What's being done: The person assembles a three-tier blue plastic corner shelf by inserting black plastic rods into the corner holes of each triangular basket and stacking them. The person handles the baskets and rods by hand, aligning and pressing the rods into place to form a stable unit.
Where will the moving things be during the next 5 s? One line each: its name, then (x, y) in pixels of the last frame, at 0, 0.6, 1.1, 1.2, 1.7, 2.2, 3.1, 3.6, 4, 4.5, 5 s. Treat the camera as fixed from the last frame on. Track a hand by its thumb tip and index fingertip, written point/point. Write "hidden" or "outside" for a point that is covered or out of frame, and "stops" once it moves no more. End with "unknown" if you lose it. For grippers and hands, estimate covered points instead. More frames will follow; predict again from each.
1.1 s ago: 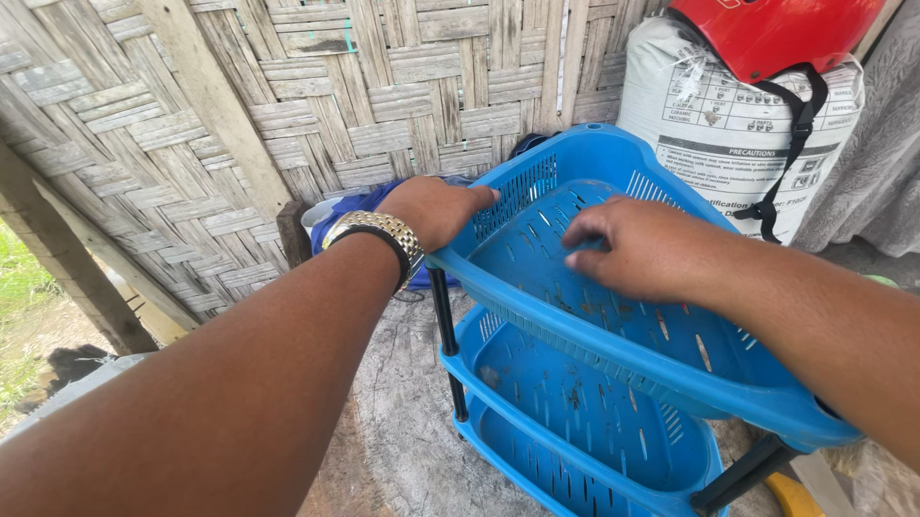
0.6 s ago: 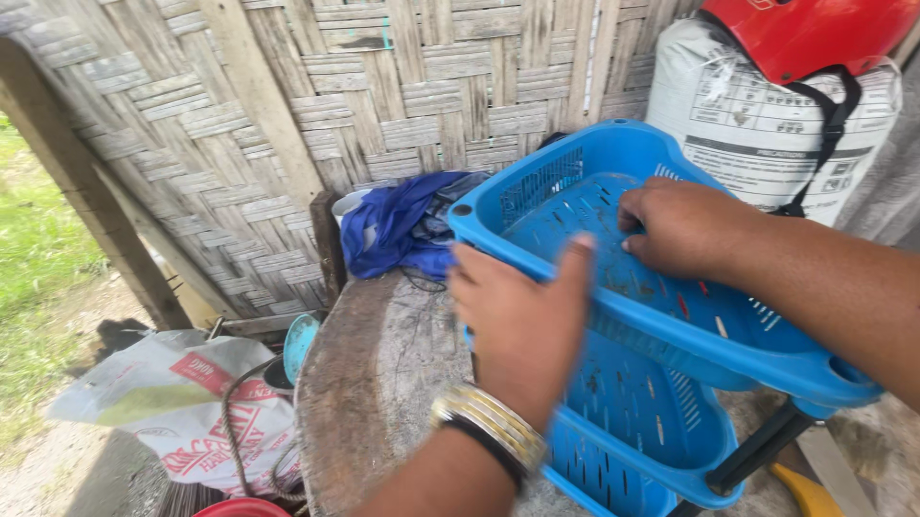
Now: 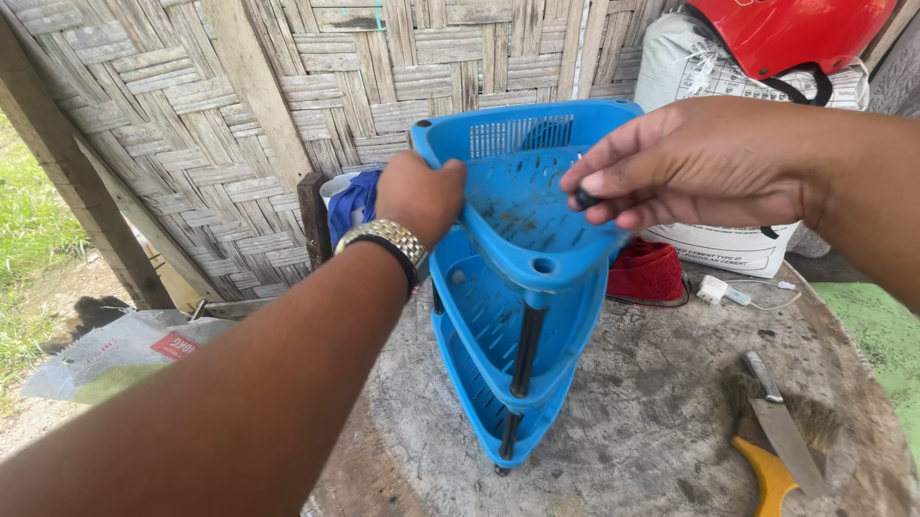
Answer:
blue three-tier plastic corner shelf: (517, 266) (518, 279) (524, 294) (527, 293) (525, 282) (562, 289) (541, 269) (550, 265) (547, 262) (541, 259) (520, 249)
small black plastic cap: (586, 197) (524, 255) (377, 217) stops
small black plastic cap: hidden hidden hidden hidden (570, 176) (570, 176) (641, 161) (676, 154) (735, 195) (735, 202) hidden
left hand: (454, 166)/(437, 182) (476, 161)/(436, 141) (555, 159)/(539, 184) (587, 182)/(576, 206) (589, 225)/(575, 239) (557, 273)/(551, 264) (627, 297)/(616, 251) (625, 289)/(608, 258) (660, 278)/(632, 269) (713, 261)/(664, 261) (745, 181)/(684, 237)
right hand: (591, 180)/(574, 194) (530, 257)/(517, 248) (577, 205)/(559, 189) (583, 210)/(562, 194) (593, 245)/(578, 223) (654, 258)/(624, 235) (632, 260)/(624, 242) (686, 148)/(671, 148) (731, 191)/(717, 194) (722, 196)/(716, 202) (727, 201)/(704, 217)

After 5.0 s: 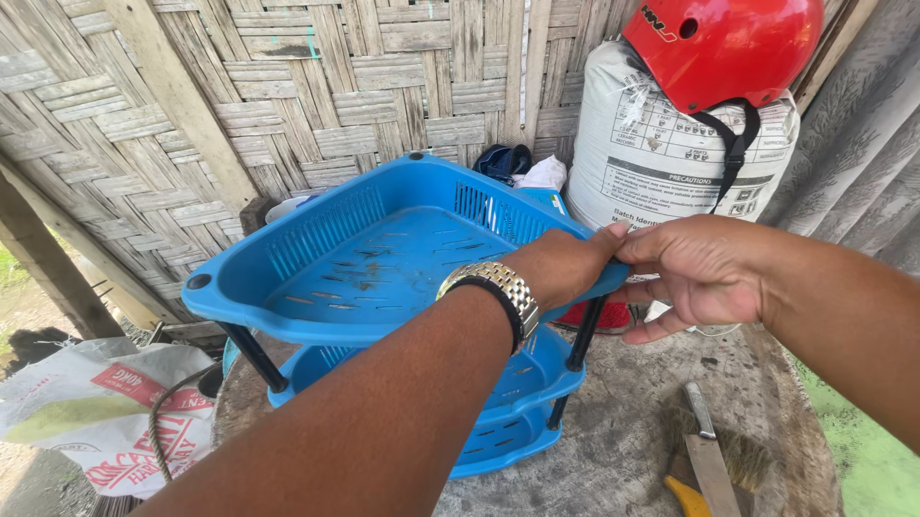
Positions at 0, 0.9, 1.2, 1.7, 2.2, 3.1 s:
blue three-tier plastic corner shelf: (410, 294) (439, 322) (438, 326) (435, 339) stops
left hand: (627, 225)/(586, 275) (488, 270)/(472, 290) (470, 274)/(449, 302) (380, 294)/(350, 288) (364, 341)/(325, 287) (364, 378)/(342, 291)
right hand: (609, 245)/(596, 258) (554, 213)/(604, 265) (562, 200)/(593, 232) (476, 277)/(497, 239) (522, 351)/(540, 290) (557, 343)/(561, 290)

